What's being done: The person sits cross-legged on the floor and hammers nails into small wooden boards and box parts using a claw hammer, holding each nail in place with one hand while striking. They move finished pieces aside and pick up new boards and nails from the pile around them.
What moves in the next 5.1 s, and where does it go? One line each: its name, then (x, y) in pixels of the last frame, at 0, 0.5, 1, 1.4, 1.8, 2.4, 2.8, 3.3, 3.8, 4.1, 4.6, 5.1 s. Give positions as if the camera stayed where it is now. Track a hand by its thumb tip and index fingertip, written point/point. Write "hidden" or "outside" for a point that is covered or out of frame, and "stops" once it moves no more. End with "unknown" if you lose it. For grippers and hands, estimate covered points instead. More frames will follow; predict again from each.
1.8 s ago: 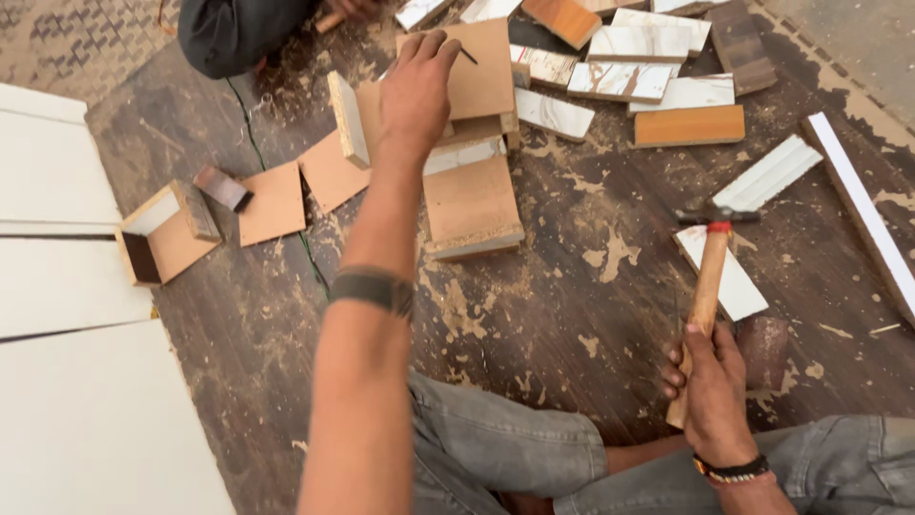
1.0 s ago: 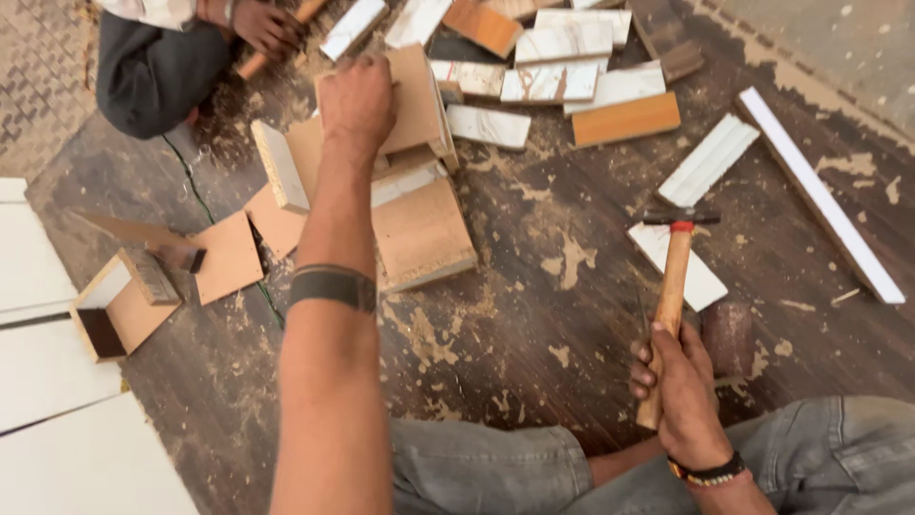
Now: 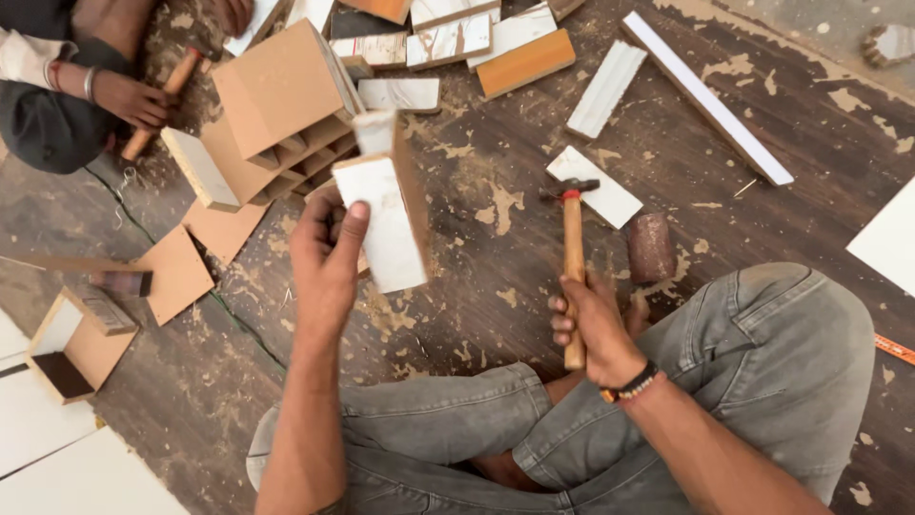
wooden-handled hammer with red band: (573, 257) (615, 219) (604, 243) (562, 176) (595, 269) (588, 270) (583, 272) (600, 260) (593, 243) (529, 237) (534, 237) (604, 234)
small wooden drawer box with white sides: (386, 203) (478, 212) (513, 188) (470, 186) stops
long dark nail: hidden hidden hidden hidden hidden (457, 211) (459, 217) (467, 215) (472, 218) (474, 215) (481, 214) (465, 203)
short white laminated board: (596, 186) (636, 122) stops
reddish-brown sanding block: (650, 248) (662, 220) stops
left hand: (367, 204)/(364, 191) (423, 204)/(443, 208) (468, 208)/(452, 196) (527, 233)/(512, 227) (439, 207)/(442, 195) (451, 208)/(447, 200) (454, 226)/(449, 221) (463, 222)/(459, 217) (468, 224)/(464, 222) (467, 225)/(465, 222) (465, 227)/(469, 219) (461, 215)/(459, 212)
right hand: (564, 280)/(564, 283) (607, 230)/(600, 231) (593, 259)/(594, 264) (561, 205)/(561, 202) (582, 284)/(585, 287) (581, 291)/(577, 287) (577, 294)/(573, 289) (587, 289)/(585, 281) (579, 291)/(587, 276) (545, 296)/(558, 256) (557, 289)/(566, 246) (596, 265)/(594, 264)

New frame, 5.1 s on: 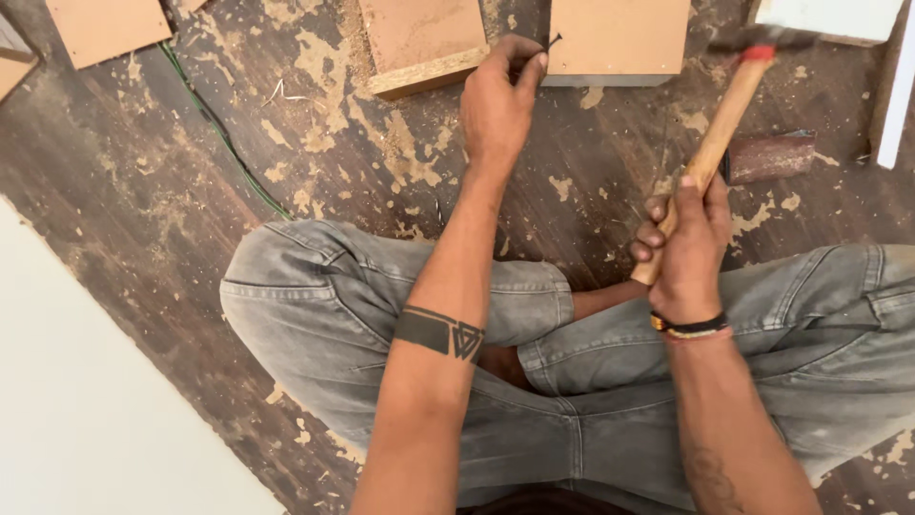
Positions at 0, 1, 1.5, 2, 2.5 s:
wooden-handled hammer with red band: (712, 146) (658, 153) (697, 156) (676, 135) (684, 143)
long dark nail: (550, 43) (532, 73) (538, 72) (535, 66) (587, 55)
left hand: (539, 58)/(535, 53) (523, 83)/(518, 76) (529, 82)/(525, 78) (527, 76)/(524, 69) (575, 65)/(568, 59)
right hand: (682, 180)/(676, 178) (630, 200)/(648, 172) (634, 223)/(671, 186) (650, 187)/(652, 171) (658, 189)/(658, 171)

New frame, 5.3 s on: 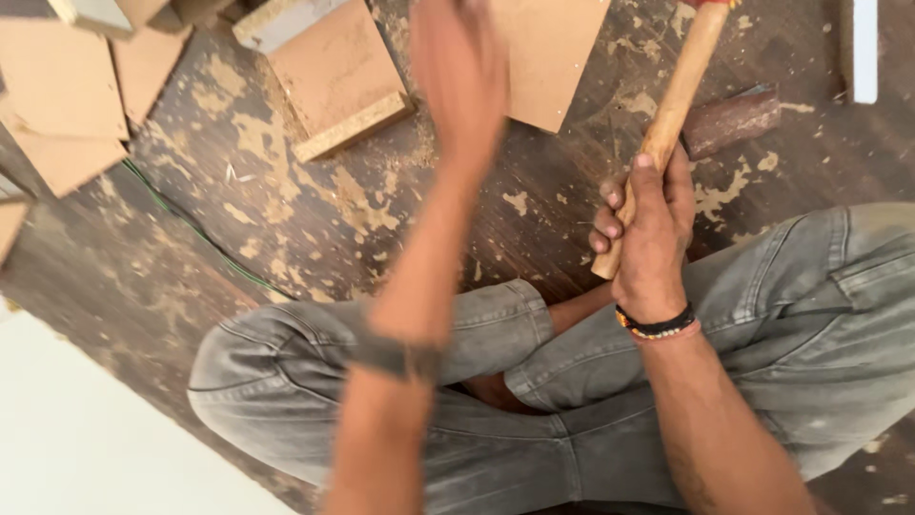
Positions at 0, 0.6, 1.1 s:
wooden-handled hammer with red band: (669, 117) (643, 117) (616, 123)
small wooden drawer box with white sides: (540, 50) (514, 28) (485, 42)
long dark nail: hidden (454, 13) (475, 79)
left hand: (472, 41)/(463, 31) (451, 22)/(458, 26) (473, 90)/(468, 85)
right hand: (644, 159)/(640, 141) (621, 159)/(615, 156) (600, 170)/(599, 151)

